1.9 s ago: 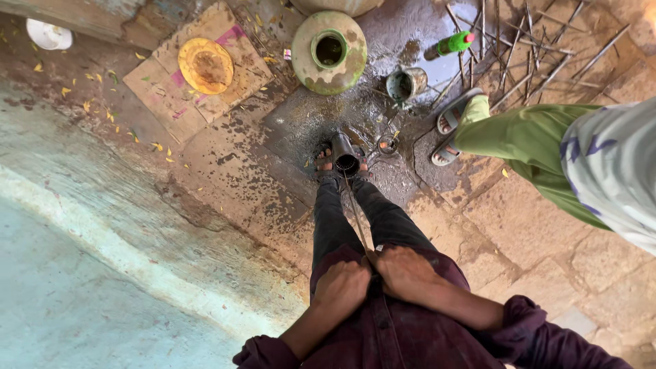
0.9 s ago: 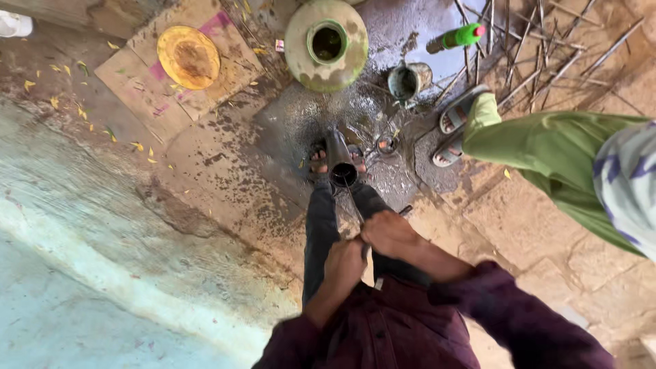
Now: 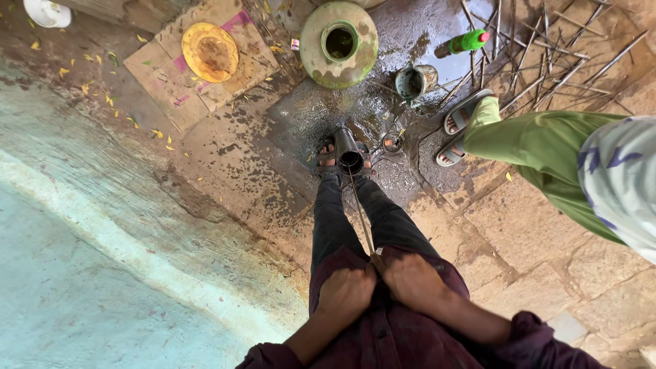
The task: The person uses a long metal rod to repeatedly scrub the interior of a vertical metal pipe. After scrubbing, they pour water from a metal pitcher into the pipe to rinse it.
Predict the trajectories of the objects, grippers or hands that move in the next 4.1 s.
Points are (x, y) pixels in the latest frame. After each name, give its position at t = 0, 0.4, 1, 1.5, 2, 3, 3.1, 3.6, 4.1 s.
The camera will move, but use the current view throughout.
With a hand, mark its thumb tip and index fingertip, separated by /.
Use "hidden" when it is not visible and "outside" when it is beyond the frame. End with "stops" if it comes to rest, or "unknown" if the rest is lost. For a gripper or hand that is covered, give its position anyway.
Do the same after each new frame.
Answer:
long metal rod with T-handle: (362, 217) (360, 204) (366, 220) (371, 223) (370, 224) (359, 197) (348, 187) (335, 191) (353, 193)
left hand: (368, 281)/(364, 279) (362, 238)/(361, 239) (371, 281)/(366, 287) (369, 284)/(363, 289) (364, 305)/(361, 309) (359, 227)/(358, 224) (351, 224)/(349, 220) (327, 225)/(321, 225) (357, 218)/(355, 217)
right hand: (393, 283)/(379, 256) (379, 232)/(377, 226) (397, 286)/(384, 259) (392, 293)/(383, 262) (389, 291)/(381, 275) (373, 221)/(373, 219) (363, 216)/(363, 214) (332, 217)/(335, 218) (358, 210)/(360, 209)

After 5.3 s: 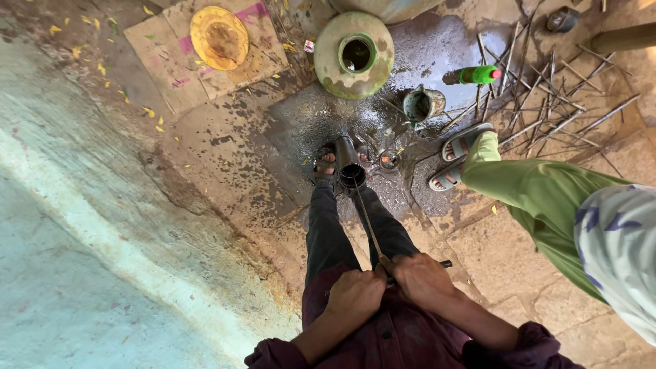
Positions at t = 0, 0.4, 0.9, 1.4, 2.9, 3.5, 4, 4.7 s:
long metal rod with T-handle: (368, 222) (364, 220) (363, 231) (361, 221) (371, 229) (375, 228) (363, 211) (379, 231)
left hand: (377, 284)/(374, 278) (380, 302)/(379, 284) (372, 307)/(373, 292) (371, 301)/(370, 287) (380, 302)/(379, 296) (375, 306)/(377, 295) (363, 248)/(362, 248) (377, 302)/(375, 303)
right hand: (387, 292)/(380, 254) (403, 290)/(386, 268) (399, 296)/(382, 272) (396, 292)/(379, 267) (408, 290)/(400, 280) (402, 301)/(387, 273) (372, 246)/(374, 243) (403, 295)/(400, 291)

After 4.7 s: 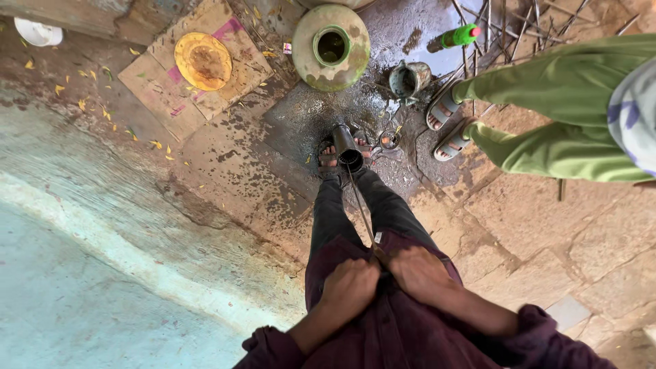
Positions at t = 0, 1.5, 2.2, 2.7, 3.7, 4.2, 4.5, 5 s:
long metal rod with T-handle: (362, 213) (364, 208) (369, 191) (370, 207) (369, 213) (364, 191) (358, 205) (360, 206)
left hand: (370, 280)/(368, 281) (358, 256)/(356, 256) (376, 232)/(373, 230) (384, 284)/(382, 284) (383, 288)/(381, 284) (378, 240)/(374, 241) (363, 256)/(363, 252) (376, 278)/(376, 267)
right hand: (397, 269)/(395, 266) (372, 257)/(375, 249) (381, 221)/(386, 220) (408, 272)/(392, 255) (407, 273)/(389, 254) (382, 238)/(383, 226) (385, 258)/(380, 238) (402, 273)/(380, 248)

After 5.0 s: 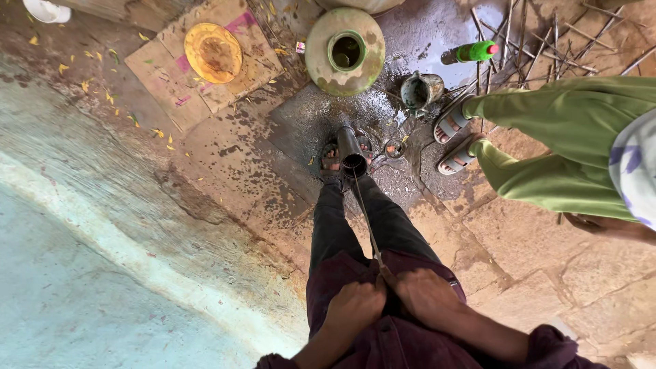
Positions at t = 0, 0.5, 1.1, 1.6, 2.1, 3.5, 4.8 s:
long metal rod with T-handle: (367, 218) (368, 219) (362, 205) (366, 216) (364, 217) (378, 201) (381, 229)
left hand: (377, 293)/(377, 281) (380, 307)/(381, 278) (369, 274)/(369, 259) (366, 283)/(367, 279) (364, 272)/(362, 268) (375, 228)/(369, 231) (383, 276)/(376, 271)
right hand: (404, 290)/(383, 262) (399, 289)/(390, 271) (388, 266)/(379, 251) (400, 274)/(388, 258) (386, 275)/(377, 253) (387, 238)/(387, 229) (398, 268)/(401, 265)

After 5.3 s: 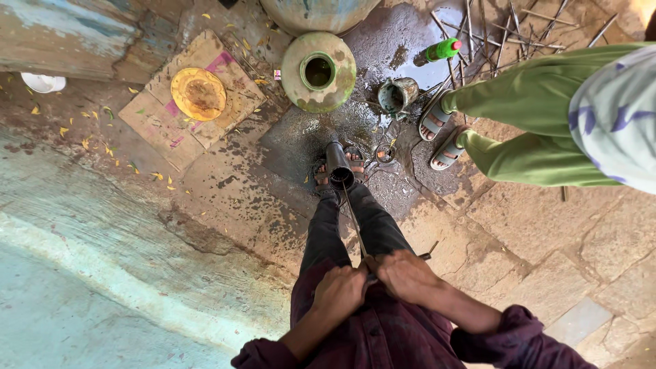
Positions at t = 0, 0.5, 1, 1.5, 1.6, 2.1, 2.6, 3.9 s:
long metal rod with T-handle: (355, 222) (352, 229) (347, 225) (357, 232) (356, 223) (356, 222) (361, 219) (354, 204)
left hand: (367, 280)/(362, 272) (361, 297)/(361, 289) (353, 251)/(349, 248) (358, 289)/(357, 291) (360, 295)/(357, 298) (354, 261)/(352, 263) (358, 268)/(355, 271) (353, 237)/(349, 235)
right hand: (383, 275)/(376, 264) (387, 291)/(382, 281) (360, 236)/(362, 233) (385, 290)/(381, 275) (388, 292)/(384, 280) (370, 258)/(363, 238) (379, 273)/(369, 251) (363, 237)/(363, 230)

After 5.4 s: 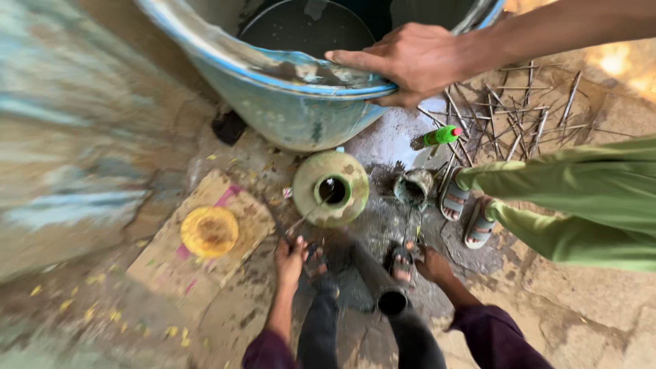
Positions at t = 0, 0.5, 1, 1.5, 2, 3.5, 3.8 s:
metal pitcher: (412, 189) (412, 189) (408, 190) (426, 214) outside outside outside
left hand: (299, 240)/(296, 233) (253, 274)/(240, 265) (293, 257)/(284, 253) (257, 243)/(246, 234) (215, 43)/(90, 35) (437, 298)/(455, 271) (404, 352)/(399, 308)
right hand: (413, 259)/(417, 237) (400, 214)/(416, 205) (397, 205)/(407, 199) (447, 224)/(445, 213) outside (625, 213)/(624, 222) (502, 349)/(502, 360)

